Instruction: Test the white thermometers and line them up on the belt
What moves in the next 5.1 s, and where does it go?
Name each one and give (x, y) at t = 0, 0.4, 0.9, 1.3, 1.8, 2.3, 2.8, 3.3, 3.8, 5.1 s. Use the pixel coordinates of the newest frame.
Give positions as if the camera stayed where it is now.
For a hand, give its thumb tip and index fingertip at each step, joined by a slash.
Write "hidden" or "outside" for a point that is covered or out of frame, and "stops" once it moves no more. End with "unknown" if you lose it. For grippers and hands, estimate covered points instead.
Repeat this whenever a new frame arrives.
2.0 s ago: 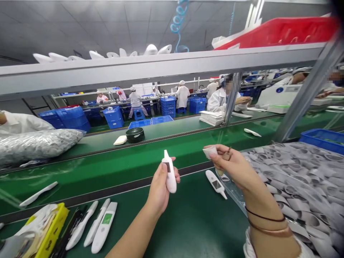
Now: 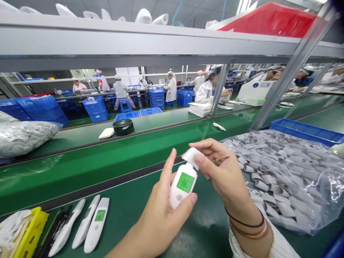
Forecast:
white digital thermometer: (183, 186) (181, 183) (186, 185) (180, 183) (180, 181) (163, 167) (166, 166) (169, 178) (165, 170) (165, 169)
white probe cap: (192, 157) (186, 160) (193, 160) (187, 161) (186, 160) (167, 144) (170, 150) (177, 154) (167, 149) (167, 153)
clear plastic bag of caps: (282, 176) (282, 176) (282, 176) (282, 176) (282, 176) (282, 176) (282, 176) (282, 176) (282, 176) (258, 175)
thin metal tweezers: hidden hidden hidden hidden hidden hidden (174, 166) (182, 170) (177, 202) hidden
left hand: (195, 189)/(173, 151) (191, 184)/(169, 150) (191, 187)/(180, 155) (192, 185)/(185, 184) (188, 185)/(183, 188) (166, 162)/(170, 159) (165, 160)/(167, 153) (171, 178)/(175, 150) (175, 173)/(162, 142) (168, 164)/(160, 147)
right hand: (189, 154)/(187, 151) (182, 159)/(181, 153) (189, 157)/(185, 151) (183, 158)/(179, 152) (182, 158)/(178, 151) (188, 152)/(187, 164) (175, 164)/(181, 175) (181, 166)/(176, 170) (176, 177)/(167, 179) (311, 148)/(320, 147)

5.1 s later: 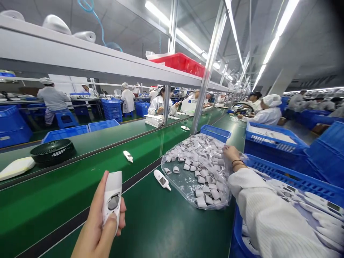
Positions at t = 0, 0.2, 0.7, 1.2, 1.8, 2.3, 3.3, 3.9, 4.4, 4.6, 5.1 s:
white digital thermometer: (112, 202) (114, 202) (123, 203) (131, 188) (55, 204) (42, 207) stops
white digital thermometer: (128, 156) (128, 156) (128, 156) (128, 156) (128, 156) (66, 177) (103, 213) (103, 216) (110, 211) (111, 211) (109, 208)
white probe cap: (114, 181) (116, 180) (124, 179) (139, 178) (97, 185) (54, 193) stops
white probe cap: hidden hidden hidden (173, 215) (170, 209) (158, 204) (102, 181) (101, 186) (110, 180) (104, 186) (102, 184)
clear plastic bag of caps: (199, 171) (198, 168) (196, 170) (188, 171) stops
thin metal tweezers: hidden hidden hidden hidden (178, 221) (169, 213) (134, 180) (130, 190) hidden hidden hidden
left hand: (111, 197)/(104, 175) (112, 199)/(107, 175) (121, 203)/(116, 173) (125, 197)/(129, 178) (92, 177)/(84, 174) (85, 168)/(83, 166) (115, 212)/(94, 173) (116, 213)/(97, 175) (107, 219)/(100, 180) (128, 212)/(118, 205) (120, 208)/(110, 220)
right hand: (218, 144)/(221, 143) (214, 126)/(216, 124) (220, 125)/(220, 124) (181, 210)/(176, 204) (173, 205)/(169, 205) unknown

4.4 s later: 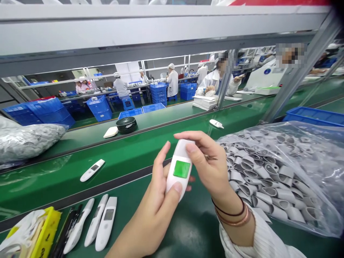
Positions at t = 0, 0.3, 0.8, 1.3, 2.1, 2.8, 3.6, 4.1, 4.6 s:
white digital thermometer: (180, 173) (175, 174) (174, 172) (150, 157) (152, 171) (161, 173) (167, 163) (161, 164) (168, 158)
white probe cap: (184, 148) (180, 151) (179, 149) (154, 136) (160, 143) (165, 145) (169, 147) (159, 143) (169, 145)
left hand: (178, 179)/(168, 148) (191, 181)/(179, 173) (183, 175)/(174, 181) (158, 157)/(151, 147) (150, 154)/(159, 155) (160, 174)/(163, 147) (165, 179)/(157, 142) (168, 171)/(159, 143) (167, 166)/(161, 142)
right hand: (183, 142)/(173, 139) (176, 146)/(167, 142) (173, 146)/(167, 143) (181, 140)/(171, 143) (157, 163)/(163, 167) (170, 161)/(162, 162) (149, 173)/(161, 162) (250, 179)/(248, 186) (228, 202)/(228, 196)

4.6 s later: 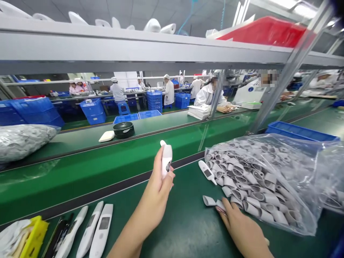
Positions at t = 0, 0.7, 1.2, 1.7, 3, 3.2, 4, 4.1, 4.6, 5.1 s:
white digital thermometer: (167, 163) (141, 157) (55, 192) stops
white digital thermometer: (162, 143) (162, 143) (159, 148) (160, 163) (178, 184) (177, 183) (175, 184) (174, 184) (155, 189) (114, 228)
white probe cap: (168, 150) (143, 154) (68, 182) stops
white probe cap: (221, 206) hidden hidden hidden (189, 157) (192, 147) (191, 149) (183, 158) (160, 172) (146, 184)
thin metal tweezers: hidden hidden hidden hidden (221, 167) (219, 153) (221, 162) (214, 171) (210, 169) (201, 186)
left hand: (169, 170)/(163, 147) (140, 161)/(135, 158) (158, 149)/(155, 145) (160, 160)/(163, 152) (190, 188)/(167, 152) (189, 187)/(166, 151) (187, 186)/(167, 149) (187, 187)/(170, 151) (152, 195)/(152, 175) (142, 199)/(140, 188)

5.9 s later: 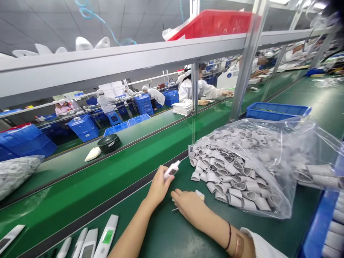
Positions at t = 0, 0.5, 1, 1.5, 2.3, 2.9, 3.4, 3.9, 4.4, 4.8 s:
white digital thermometer: (171, 171) (125, 200) (129, 205) (129, 209) (143, 202) (140, 202) (118, 197) (110, 195) (118, 206) (119, 197)
white probe cap: hidden (163, 164) (135, 175) (133, 182) (137, 179) (137, 179) (126, 168) (120, 171) (133, 174) (128, 169)
thin metal tweezers: (176, 209) hidden hidden hidden hidden hidden hidden (127, 188) (122, 202) (133, 229)
left hand: (175, 173)/(173, 170) (128, 197)/(134, 168) (144, 203)/(132, 170) (146, 204)/(131, 171) (157, 210)/(151, 201) (151, 208)/(146, 206) (123, 191)/(129, 182) (113, 186)/(125, 179) (127, 202)/(139, 175) (128, 196)/(126, 168)
right hand: (182, 203)/(175, 202) (161, 158)/(159, 159) (133, 172)/(130, 168) (130, 178)/(127, 171) (135, 174)/(126, 173) (135, 172)/(127, 172) (136, 171)/(136, 165) (128, 185)/(135, 194) (126, 193)/(118, 201) (123, 202)/(115, 205)

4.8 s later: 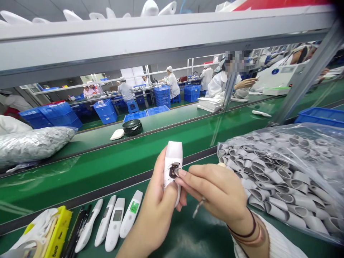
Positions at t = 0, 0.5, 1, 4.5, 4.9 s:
white digital thermometer: (173, 174) (178, 171) (171, 171) (100, 181) (100, 181)
white digital thermometer: hidden hidden hidden (310, 233) (205, 190)
white probe cap: (174, 150) (181, 154) (171, 148) (99, 175) (99, 175)
white probe cap: hidden hidden hidden (280, 167) (217, 162)
thin metal tweezers: (198, 207) (196, 169) hidden hidden hidden
left hand: (179, 175)/(169, 149) (181, 184)/(173, 148) (173, 176)/(167, 144) outside/(265, 169) (223, 195)/(187, 151)
right hand: (180, 179)/(173, 180) (169, 178)/(178, 169) (202, 140)/(198, 144) (289, 160)/(267, 155) (220, 153)/(209, 147)

